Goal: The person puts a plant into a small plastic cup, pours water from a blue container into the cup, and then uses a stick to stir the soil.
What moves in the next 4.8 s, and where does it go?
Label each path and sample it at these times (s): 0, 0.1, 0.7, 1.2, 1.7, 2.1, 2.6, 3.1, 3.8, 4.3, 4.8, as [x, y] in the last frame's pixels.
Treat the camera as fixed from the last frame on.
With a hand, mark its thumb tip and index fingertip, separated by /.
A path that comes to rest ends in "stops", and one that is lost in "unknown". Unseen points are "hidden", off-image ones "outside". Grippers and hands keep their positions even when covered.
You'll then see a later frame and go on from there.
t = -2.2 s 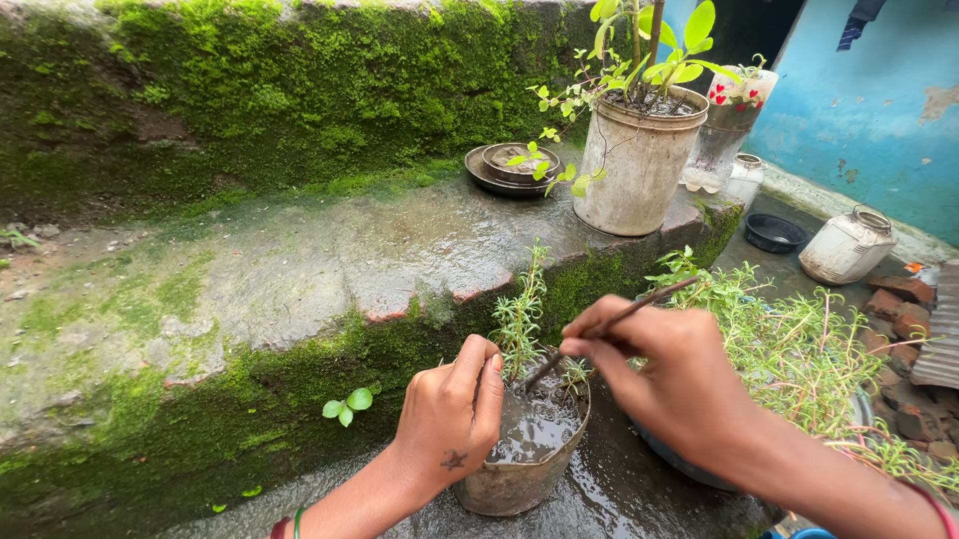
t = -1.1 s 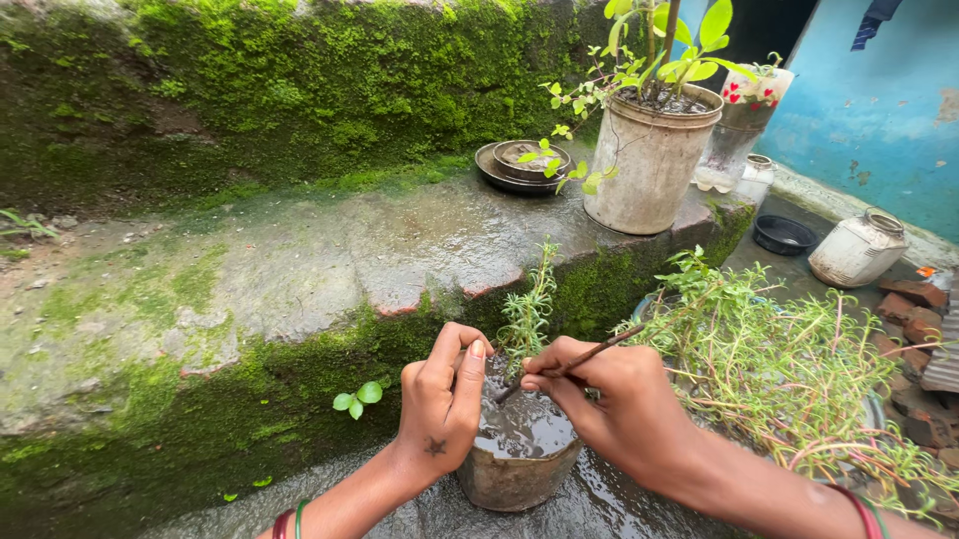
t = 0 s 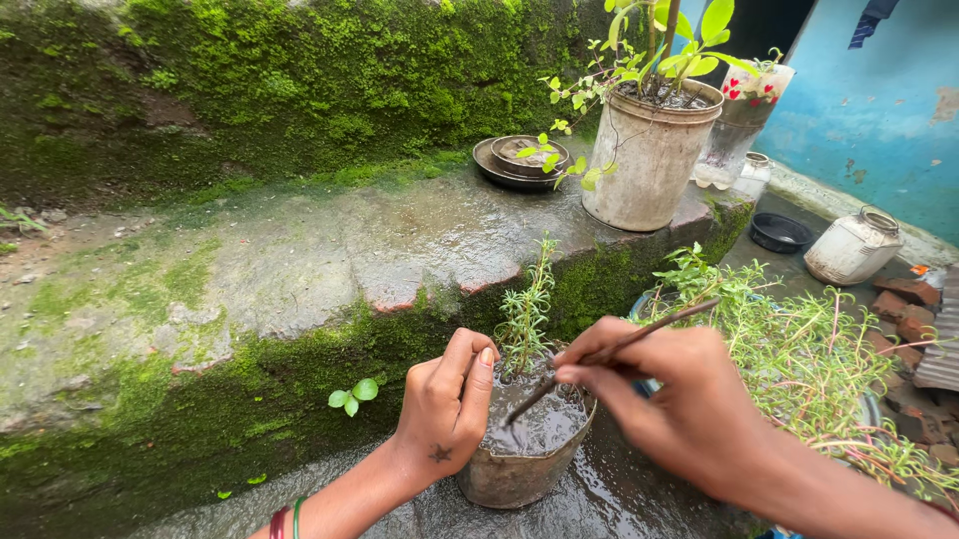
thin brown wooden stick: [607, 352] [605, 351] [587, 366] [576, 352] [611, 383] [594, 356] [589, 355] [551, 365] [531, 360] [538, 374] [538, 363]
left hand: [485, 353]/[490, 357] [486, 353]/[491, 358] [474, 344]/[481, 351] [463, 338]/[473, 348] [455, 341]/[466, 349] [471, 346]/[481, 353] [496, 368]/[499, 368] [492, 345]/[493, 352] [475, 332]/[479, 346] stops
right hand: [575, 378]/[573, 370] [581, 383]/[575, 378] [552, 391]/[546, 382] [545, 368]/[537, 365] [580, 414]/[572, 411] [585, 399]/[570, 393] [583, 395]/[571, 390] [531, 402]/[531, 393] [514, 392]/[510, 386] [514, 415]/[513, 409] [521, 394]/[516, 390]

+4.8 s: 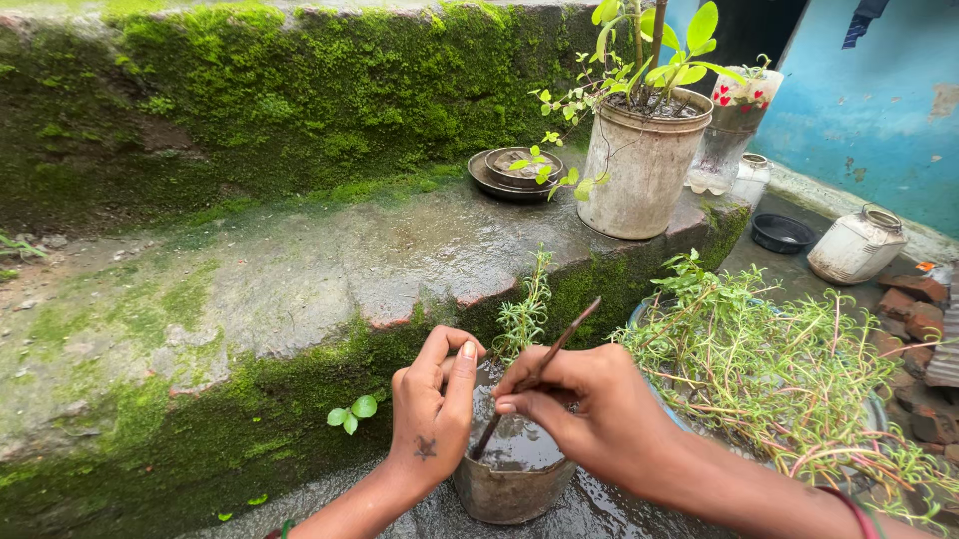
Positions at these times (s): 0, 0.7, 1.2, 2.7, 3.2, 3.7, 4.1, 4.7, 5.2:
thin brown wooden stick: [532, 374] [527, 338] [518, 355] [634, 199] [464, 235] [441, 243] stops
left hand: [468, 346]/[474, 357] [447, 341]/[459, 345] [451, 343]/[463, 349] [553, 218]/[561, 210] [455, 227]/[459, 232] outside outside outside [795, 538]/outside
right hand: [516, 405]/[512, 402] [504, 364]/[499, 357] [492, 377]/[478, 370] [663, 296]/[652, 242] [811, 315]/[803, 266] outside outside outside outside

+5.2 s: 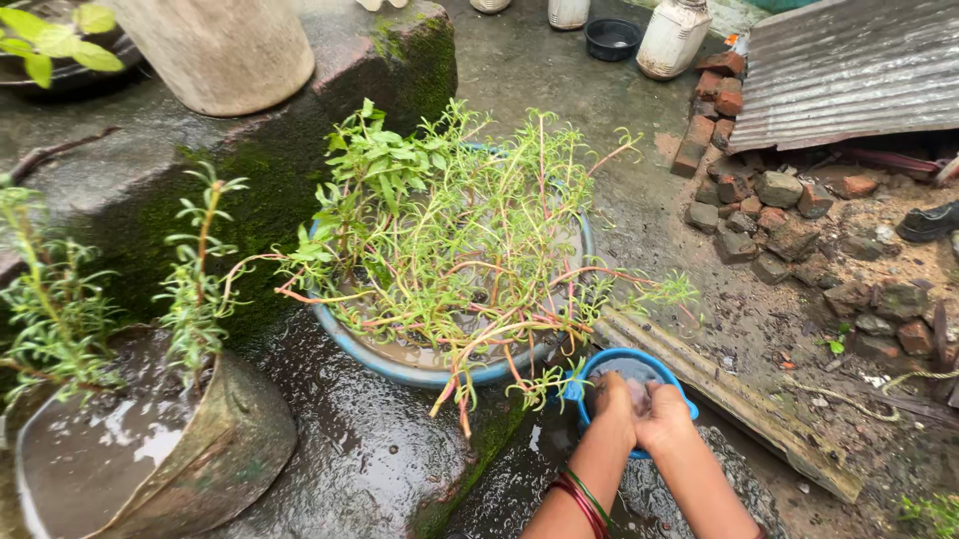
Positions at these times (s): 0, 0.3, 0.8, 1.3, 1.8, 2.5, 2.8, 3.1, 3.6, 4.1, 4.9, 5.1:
left hand: [609, 366]/[623, 378] [613, 344]/[640, 352] [688, 324]/[721, 330] [843, 167]/[923, 173] outside unknown
right hand: [648, 383]/[635, 377] [671, 369]/[654, 359] [756, 353]/[743, 340] [934, 198]/[939, 183] outside outside outside outside outside outside outside outside

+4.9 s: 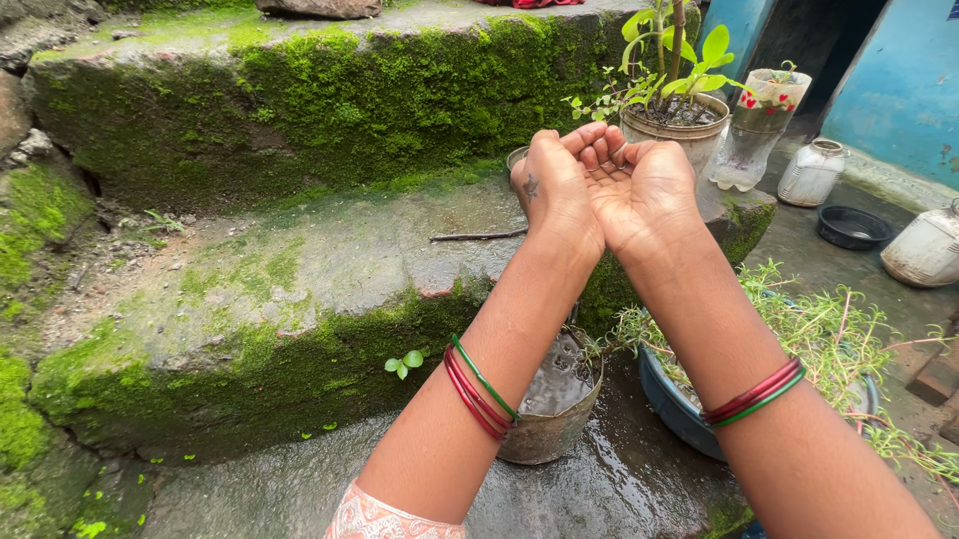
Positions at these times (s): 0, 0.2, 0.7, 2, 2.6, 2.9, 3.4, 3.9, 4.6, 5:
left hand: [556, 136]/[595, 129] [547, 136]/[586, 127] [531, 141]/[567, 131] outside [946, 499]/[952, 503] outside [801, 525]/outside [804, 513]/[821, 526] [811, 514]/[828, 524] [807, 506]/[835, 522]
right hand: [624, 148]/[616, 137] [614, 148]/[607, 137] [596, 149]/[581, 139] outside outside/[934, 514] outside outside outside outside/[808, 536] outside

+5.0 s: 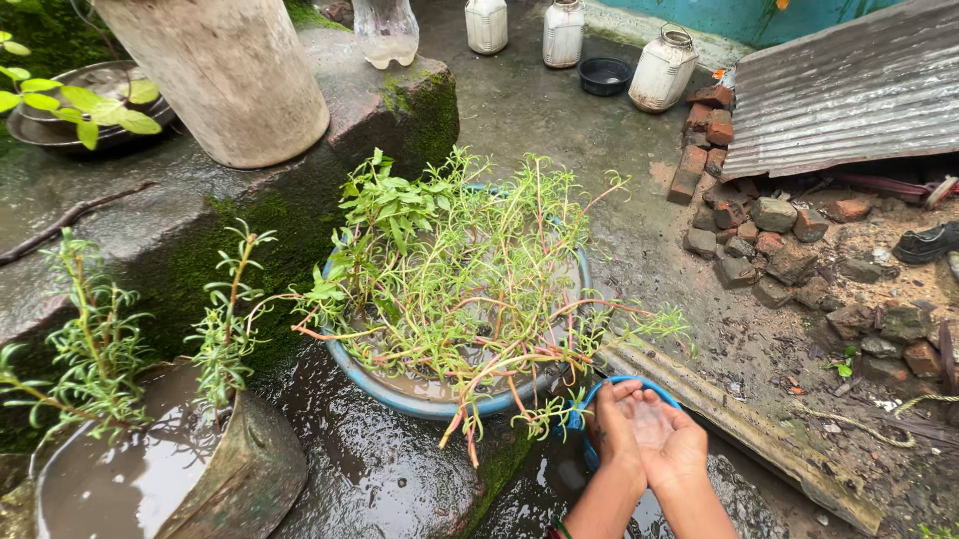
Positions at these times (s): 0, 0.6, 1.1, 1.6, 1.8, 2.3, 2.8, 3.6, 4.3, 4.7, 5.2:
left hand: [607, 384]/[632, 387] [689, 336]/[708, 339] [681, 105]/[747, 88] outside outside outside outside outside outside outside outside
right hand: [662, 406]/[652, 396] [748, 361]/[743, 353] [790, 121]/[787, 113] outside outside outside outside outside outside outside outside

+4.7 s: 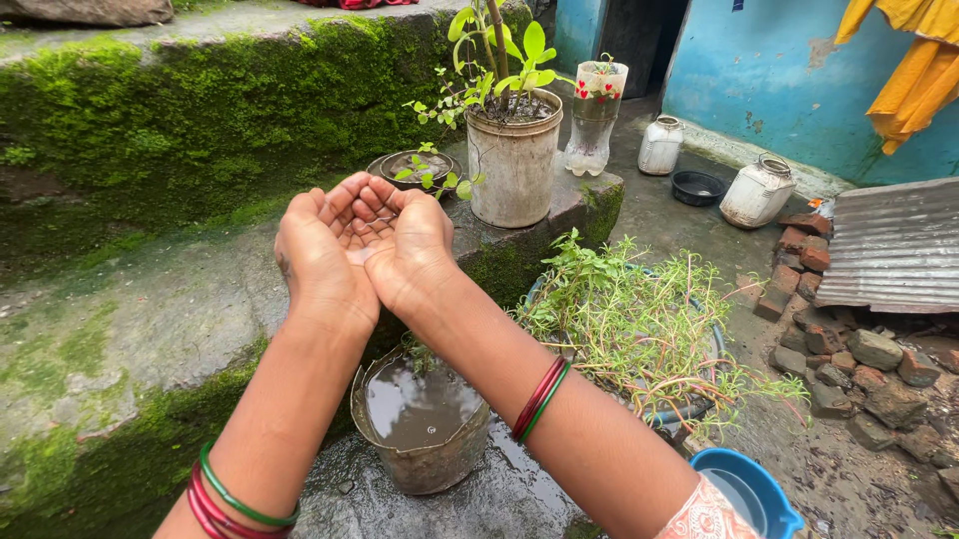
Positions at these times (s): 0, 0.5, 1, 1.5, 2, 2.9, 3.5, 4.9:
left hand: [312, 192]/[348, 184] [303, 180]/[344, 168] [335, 176]/[379, 165] [341, 176]/[382, 178] [448, 178]/[455, 188] [905, 295]/[880, 296] [733, 449]/[730, 445] [881, 294]/[913, 313]
right hand: [391, 193]/[374, 182] [386, 177]/[366, 169] [407, 178]/[385, 174] [377, 193]/[361, 190] [459, 183]/[453, 197] [880, 290]/[857, 290] [720, 453]/[719, 452] [921, 330]/[911, 319]

